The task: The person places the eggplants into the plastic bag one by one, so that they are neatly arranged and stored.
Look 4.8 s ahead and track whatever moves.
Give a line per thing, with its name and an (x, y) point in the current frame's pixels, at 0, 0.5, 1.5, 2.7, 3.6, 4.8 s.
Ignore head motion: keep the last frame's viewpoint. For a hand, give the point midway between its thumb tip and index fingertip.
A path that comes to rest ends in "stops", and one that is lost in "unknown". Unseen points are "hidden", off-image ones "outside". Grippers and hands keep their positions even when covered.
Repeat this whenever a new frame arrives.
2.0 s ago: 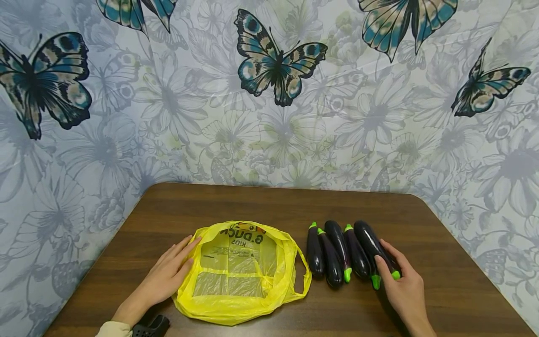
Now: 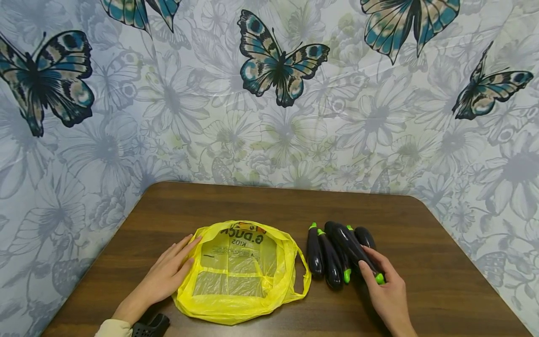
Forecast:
dark purple eggplant with green stem: (352, 250) (349, 251) (337, 254) (325, 255) (318, 255) (305, 258)
right hand: (364, 257) (358, 257) (343, 260) (333, 262) (325, 265) (311, 267)

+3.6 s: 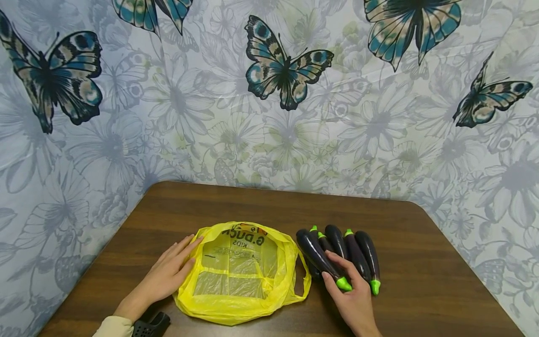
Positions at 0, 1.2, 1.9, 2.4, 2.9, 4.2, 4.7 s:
dark purple eggplant with green stem: (319, 256) (306, 260) (295, 260) (288, 260) (280, 260) (266, 262) (260, 264)
right hand: (326, 267) (311, 269) (300, 269) (294, 268) (285, 269) (269, 272) (264, 274)

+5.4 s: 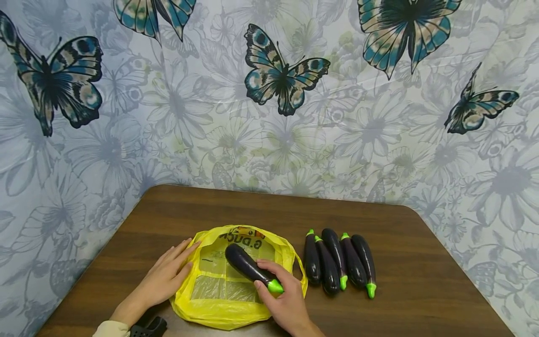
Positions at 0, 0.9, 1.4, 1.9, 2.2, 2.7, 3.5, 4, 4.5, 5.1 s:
dark purple eggplant with green stem: (250, 268) (243, 269) (240, 270) (234, 271) (232, 271) (228, 271) (226, 272) (224, 272) (218, 273) (209, 274)
right hand: (255, 275) (245, 276) (241, 276) (236, 277) (234, 278) (229, 278) (231, 281) (228, 288) (221, 289) (211, 292)

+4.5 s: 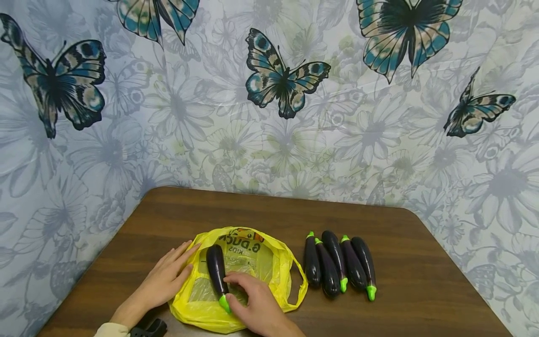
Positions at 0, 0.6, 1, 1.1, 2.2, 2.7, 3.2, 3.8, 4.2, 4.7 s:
dark purple eggplant with green stem: (218, 274) (209, 276) (205, 276) (205, 276) (199, 274) stops
right hand: (222, 291) (211, 293) (208, 295) (207, 295) (201, 297) (201, 297) (201, 298) (202, 298) (204, 296) (208, 296)

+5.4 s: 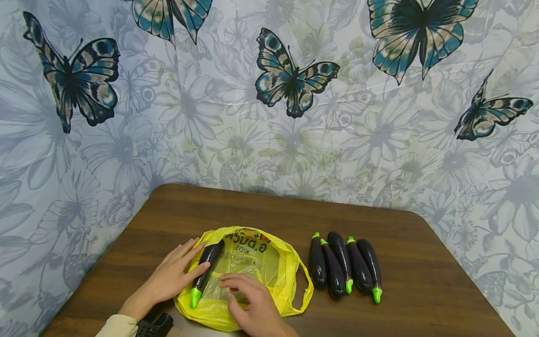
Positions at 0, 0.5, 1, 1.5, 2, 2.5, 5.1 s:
right hand: (221, 293) (230, 291) (239, 290) (247, 288) (256, 286) (263, 285) (302, 268)

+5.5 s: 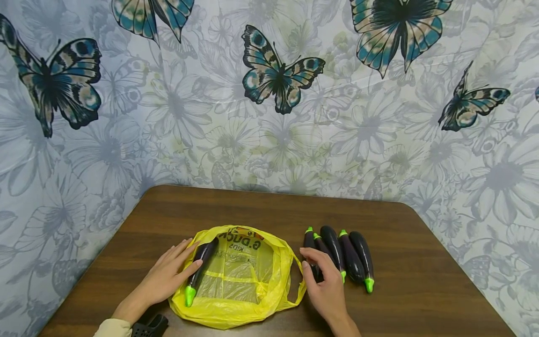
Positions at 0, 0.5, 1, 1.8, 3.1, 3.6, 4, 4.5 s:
right hand: (302, 259) (312, 256) (323, 251) (339, 247) (358, 248) (362, 248) (365, 249) (368, 250)

